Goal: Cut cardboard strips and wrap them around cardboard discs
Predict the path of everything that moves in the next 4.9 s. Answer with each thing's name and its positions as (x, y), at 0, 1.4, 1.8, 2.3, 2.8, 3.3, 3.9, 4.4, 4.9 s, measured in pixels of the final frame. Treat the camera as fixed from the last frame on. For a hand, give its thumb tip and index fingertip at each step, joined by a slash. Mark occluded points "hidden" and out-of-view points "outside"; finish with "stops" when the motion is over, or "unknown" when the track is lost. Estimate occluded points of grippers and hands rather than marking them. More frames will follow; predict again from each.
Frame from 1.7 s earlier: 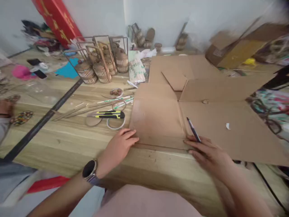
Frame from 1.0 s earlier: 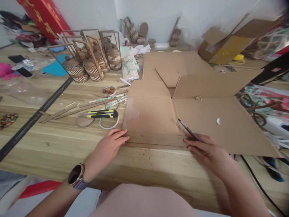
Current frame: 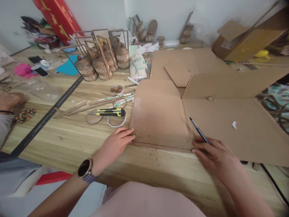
right hand: (193, 149)/(192, 146) (192, 149)/(191, 146) (193, 149)/(192, 146) (193, 150)/(192, 147) (192, 149)/(191, 146) (192, 149)/(191, 145) (192, 149)/(191, 145) (195, 149)/(192, 138) (196, 147)/(193, 139)

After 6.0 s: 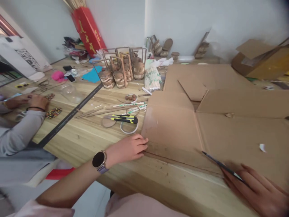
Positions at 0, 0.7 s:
clear plastic ruler: (181, 157) (166, 152)
black and clear pen: (226, 168) (202, 163)
left hand: (145, 154)/(146, 149) (132, 146)/(135, 145)
right hand: (239, 185)/(220, 178) (217, 175)/(201, 167)

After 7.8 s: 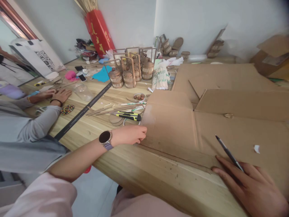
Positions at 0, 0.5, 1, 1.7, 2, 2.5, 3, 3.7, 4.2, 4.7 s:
clear plastic ruler: (176, 151) (180, 153) (179, 152) (181, 154) (180, 152) (179, 151) (180, 152) (180, 153) (182, 153) hidden
black and clear pen: (231, 156) (221, 157) (203, 159) (159, 161) (156, 159) (153, 159) (151, 157) (179, 163) (196, 170) (222, 178)
left hand: (140, 140)/(140, 143) (143, 136)/(163, 146) (140, 140)/(163, 145) (140, 140)/(162, 145) (140, 138)/(162, 146) (141, 138)/(162, 147) (142, 139)/(162, 147) (139, 139)/(162, 146) (152, 143)/(162, 147) unknown

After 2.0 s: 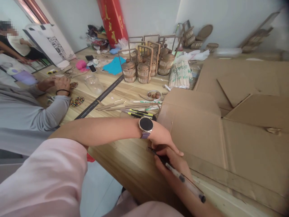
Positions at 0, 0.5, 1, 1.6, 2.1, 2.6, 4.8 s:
clear plastic ruler: (204, 169) (204, 168) (204, 168) (204, 169) (207, 170) hidden (210, 172)
black and clear pen: (174, 171) (171, 171) (168, 168) (205, 183) (229, 197) (268, 216) outside
left hand: (154, 142)/(180, 155) (155, 142)/(179, 157) (156, 144)/(179, 157) (153, 144)/(178, 155) (168, 150)/(180, 156) unknown
right hand: (158, 156)/(156, 156) (155, 155)/(153, 156) (153, 153)/(152, 155) (177, 163)/(178, 168) (190, 170)/(193, 176) (214, 179)/(218, 189) (214, 184)/(213, 190)

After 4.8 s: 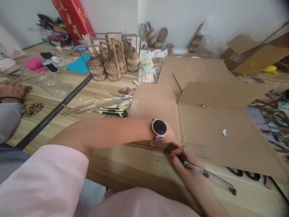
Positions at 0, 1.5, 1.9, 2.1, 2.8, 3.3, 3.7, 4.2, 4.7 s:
clear plastic ruler: (170, 146) (164, 145) (164, 143) (164, 142) (165, 143) (164, 143) (168, 144) stops
black and clear pen: (198, 169) (247, 182) (283, 204) outside (265, 185) (252, 195) (226, 175) (225, 172) (226, 170)
left hand: (152, 140)/(179, 149) (149, 141)/(183, 151) (150, 142)/(183, 150) (150, 142)/(183, 149) (151, 139)/(167, 141) (154, 145)/(161, 139) (157, 147)/(162, 138) (165, 147)/(167, 146) (169, 147)/(176, 145)
right hand: (172, 154)/(172, 159) (214, 158)/(214, 161) (258, 165)/(249, 158) (272, 171)/(268, 164) (262, 167)/(271, 158) (251, 180)/(252, 169) (221, 160)/(217, 153) (210, 156)/(208, 156) (218, 157)/(212, 151)

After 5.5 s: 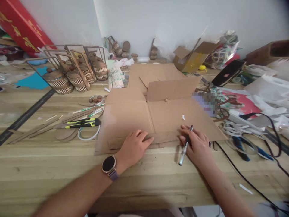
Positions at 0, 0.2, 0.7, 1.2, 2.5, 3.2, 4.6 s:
black and clear pen: (186, 145) (186, 146) (185, 148) (188, 147) (184, 150) (184, 152) (217, 137)
left hand: (146, 143)/(152, 139) (146, 144)/(152, 139) (147, 144)/(151, 140) (148, 146)/(153, 142) (152, 146)/(154, 141) (150, 146)/(155, 140) (150, 144)/(153, 140)
right hand: (180, 137)/(179, 132) (180, 138)/(180, 133) (179, 140)/(179, 134) (180, 140)/(182, 134) (179, 144)/(179, 139) (179, 143)/(179, 139) (213, 129)/(221, 130)

